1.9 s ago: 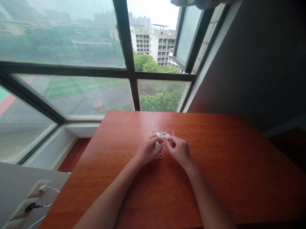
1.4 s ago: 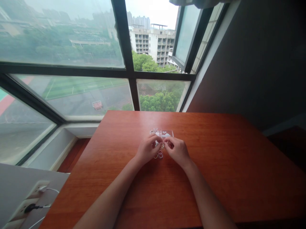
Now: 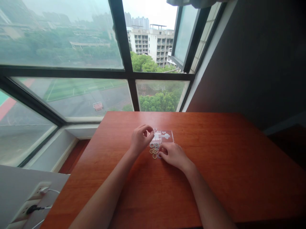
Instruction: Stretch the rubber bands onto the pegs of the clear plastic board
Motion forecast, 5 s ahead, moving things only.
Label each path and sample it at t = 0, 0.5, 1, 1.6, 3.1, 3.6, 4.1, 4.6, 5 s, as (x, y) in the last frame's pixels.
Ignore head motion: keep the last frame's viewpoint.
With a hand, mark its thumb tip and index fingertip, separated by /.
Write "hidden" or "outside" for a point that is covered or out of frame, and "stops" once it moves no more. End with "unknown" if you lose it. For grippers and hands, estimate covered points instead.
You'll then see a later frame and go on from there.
pale rubber band: hidden hidden hidden hidden (161, 148) (163, 142) (163, 141) (155, 131) hidden
pale rubber band: hidden (160, 150) (162, 143) (162, 140) hidden hidden hidden hidden hidden
left hand: (152, 132)/(152, 134) (156, 131)/(157, 132) (157, 135)/(155, 138) (162, 140)/(161, 143) (152, 136)/(154, 135) (162, 143)/(162, 143) (163, 142)/(161, 144) (154, 132)/(154, 133) (154, 132)/(154, 132)
right hand: (161, 153)/(161, 152) (162, 152)/(161, 153) (164, 142)/(165, 144) (164, 141)/(165, 143) (164, 150)/(162, 152) (164, 142)/(164, 143) (164, 141)/(164, 142) (162, 151)/(160, 152) (162, 155)/(161, 155)

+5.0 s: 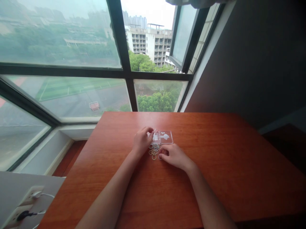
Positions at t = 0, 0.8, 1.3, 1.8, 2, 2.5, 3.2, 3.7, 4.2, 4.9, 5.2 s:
lilac rubber band: (160, 156) (161, 152) (162, 142) hidden hidden hidden hidden hidden hidden hidden hidden
pale pink rubber band: hidden hidden hidden hidden hidden hidden hidden hidden (161, 151) (162, 150) (160, 143)
left hand: (153, 133)/(153, 133) (151, 137)/(153, 136) (161, 143)/(161, 145) (154, 135)/(154, 136) (153, 133)/(154, 132) (151, 134)/(152, 133) (148, 139)/(150, 138) (147, 139)/(150, 139) (147, 139)/(150, 139) (148, 140)/(149, 140) (155, 143)/(156, 144)
right hand: (161, 155)/(160, 156) (163, 151)/(162, 152) (165, 143)/(165, 144) (164, 144)/(162, 145) (163, 145)/(161, 145) (163, 146)/(162, 146) (161, 151)/(159, 152) (164, 150)/(162, 151) (163, 151)/(162, 153) (163, 150)/(163, 151) (164, 144)/(164, 144)

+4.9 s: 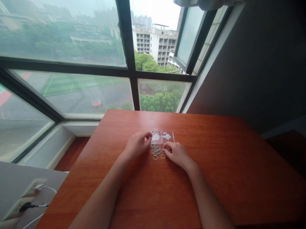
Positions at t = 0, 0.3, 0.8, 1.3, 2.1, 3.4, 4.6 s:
yellow rubber band: (163, 156) (163, 156) (163, 156) (163, 156) (162, 164) (162, 154) (162, 154)
pale pink rubber band: (164, 149) (162, 142) (161, 143) (162, 143) hidden hidden hidden
left hand: (150, 139)/(151, 139) (157, 142)/(158, 143) (157, 142)/(157, 144) (159, 144)/(159, 145) (148, 137)/(150, 137) (160, 144)/(160, 145) (149, 137)/(151, 137)
right hand: (164, 150)/(164, 151) (166, 144)/(165, 144) (164, 144)/(164, 145) (164, 145)/(164, 146) (164, 158)/(162, 159) (164, 143)/(163, 144) (160, 151)/(159, 149)

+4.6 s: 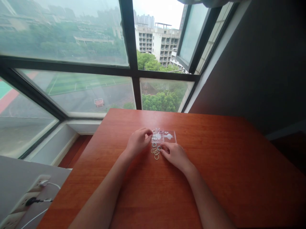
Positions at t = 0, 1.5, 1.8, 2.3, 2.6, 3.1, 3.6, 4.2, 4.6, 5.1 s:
pale blue rubber band: hidden hidden hidden (158, 148) (158, 148) (159, 149) (163, 141) (155, 133) hidden hidden
left hand: (151, 136)/(152, 136) (152, 138)/(154, 138) (158, 142)/(159, 143) (152, 137)/(153, 138) (151, 136)/(153, 136) (152, 137)/(153, 136) (160, 143)/(161, 143) (153, 137)/(154, 137) (151, 136)/(153, 135) (153, 137)/(155, 137)
right hand: (162, 150)/(160, 148) (162, 146)/(160, 146) (165, 144)/(162, 143) (163, 146)/(161, 146) (162, 151)/(159, 149) (161, 150)/(159, 151) (165, 143)/(163, 145) (165, 144)/(164, 145) (162, 149)/(162, 150) (162, 149)/(162, 150)

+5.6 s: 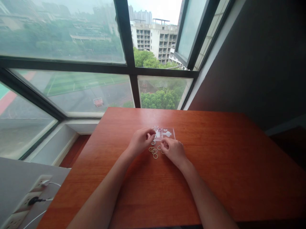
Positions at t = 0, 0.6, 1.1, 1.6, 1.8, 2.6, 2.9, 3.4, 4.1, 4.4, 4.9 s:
light blue rubber band: (153, 142) (153, 142) (153, 142) (153, 142) (153, 142) (158, 143) (158, 136) (153, 132) hidden hidden hidden
white rubber band: (159, 148) (159, 147) (162, 139) (151, 131) hidden hidden hidden hidden hidden hidden hidden
left hand: (153, 136)/(155, 136) (151, 135)/(153, 134) (161, 141)/(161, 142) (151, 134)/(151, 135) (150, 134)/(152, 134) (150, 135)/(152, 135) (156, 137)/(158, 138) (151, 134)/(153, 134) stops

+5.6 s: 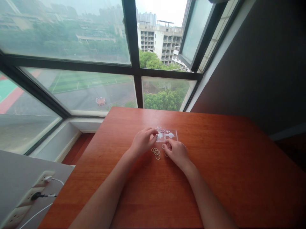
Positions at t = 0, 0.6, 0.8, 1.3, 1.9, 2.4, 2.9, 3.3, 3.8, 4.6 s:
pink rubber band: (164, 146) (165, 141) (153, 132) hidden hidden hidden hidden hidden hidden hidden
pale yellow rubber band: hidden hidden (158, 151) (159, 152) (161, 150) (163, 150) (163, 148) (165, 141) (156, 130) hidden
left hand: (156, 136)/(158, 136) (161, 142)/(162, 143) (153, 134)/(154, 135) (153, 137)/(155, 138) (154, 137)/(155, 137) (154, 137)/(156, 137) (155, 138)/(157, 138) (163, 142)/(163, 143) (156, 131)/(156, 133) (152, 132)/(153, 132)
right hand: (165, 145)/(165, 146) (168, 142)/(166, 141) (167, 142)/(165, 141) (160, 150)/(160, 151) (164, 149)/(164, 150) (165, 146)/(166, 148) (165, 147)/(166, 149) (167, 142)/(168, 143) (167, 142)/(166, 143) (160, 154)/(157, 152)

